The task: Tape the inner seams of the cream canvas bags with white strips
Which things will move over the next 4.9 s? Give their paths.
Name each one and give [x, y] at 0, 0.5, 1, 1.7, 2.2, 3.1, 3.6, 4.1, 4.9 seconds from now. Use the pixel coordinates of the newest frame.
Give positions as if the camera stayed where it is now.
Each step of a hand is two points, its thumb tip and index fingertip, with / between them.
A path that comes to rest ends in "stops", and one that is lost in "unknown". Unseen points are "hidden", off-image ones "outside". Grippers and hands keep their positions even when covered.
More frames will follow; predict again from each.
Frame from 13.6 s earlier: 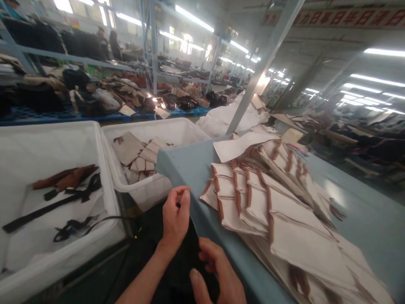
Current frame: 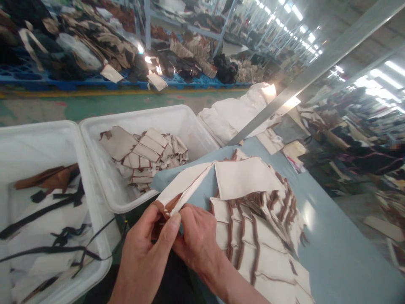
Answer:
cream canvas bag with brown lining: [180, 191] [168, 238] [170, 252] [159, 278] outside outside outside stops
left hand: [175, 213]/[176, 212] [177, 292]/outside [168, 288]/[162, 300] outside unknown
right hand: [171, 218]/[172, 231] [203, 302]/outside outside outside outside outside outside outside outside

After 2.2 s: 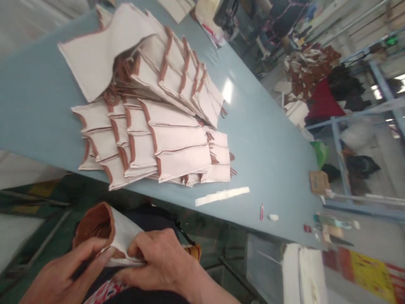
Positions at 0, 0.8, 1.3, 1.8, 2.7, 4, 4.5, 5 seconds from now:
cream canvas bag with brown lining: [113, 236] [143, 225] [163, 224] [163, 224] [163, 224] hidden [181, 260] hidden
white tape strip: [222, 196] [222, 196] [223, 196] [228, 192] [230, 177] [204, 244] [170, 258] [183, 255]
right hand: [112, 282]/[128, 257] [200, 205]/[199, 205] [206, 201]/[204, 207] [238, 197]/[234, 199] [269, 177]/[265, 175] [235, 269]/[225, 260] [194, 268]/[188, 253] [187, 273]/[183, 277]

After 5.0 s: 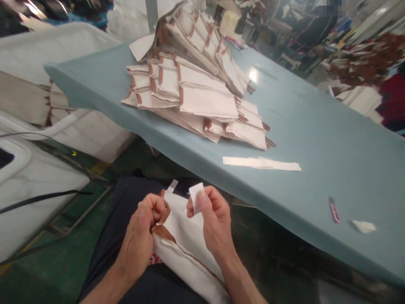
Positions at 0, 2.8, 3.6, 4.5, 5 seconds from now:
cream canvas bag with brown lining: hidden [169, 218] [166, 204] [170, 220] [172, 238]
white tape strip: [196, 198] [193, 214] [177, 213] [190, 238] [172, 255]
right hand: [197, 190]/[192, 207] [183, 210]/[192, 216] [169, 216]/[182, 219] [182, 211]/[181, 211] [165, 228]/[158, 237]

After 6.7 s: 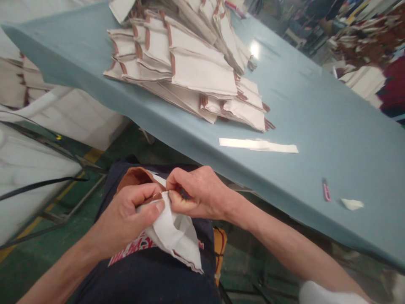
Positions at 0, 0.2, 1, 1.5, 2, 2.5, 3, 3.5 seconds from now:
cream canvas bag with brown lining: [170, 224] [168, 224] [173, 226] [177, 221] stops
left hand: [169, 205]/[154, 220] [167, 201]/[152, 218] [168, 210]/[164, 220] [163, 206]/[171, 206] [162, 207]/[167, 211] [161, 206]/[162, 217] [159, 202]/[162, 210] [162, 205]/[165, 214]
right hand: [174, 195]/[171, 195] [175, 199]/[175, 198] [169, 215]/[184, 208] [173, 210]/[175, 213] [178, 211]/[180, 215] [174, 211]/[175, 214] [174, 206]/[181, 209] [179, 209]/[182, 212]

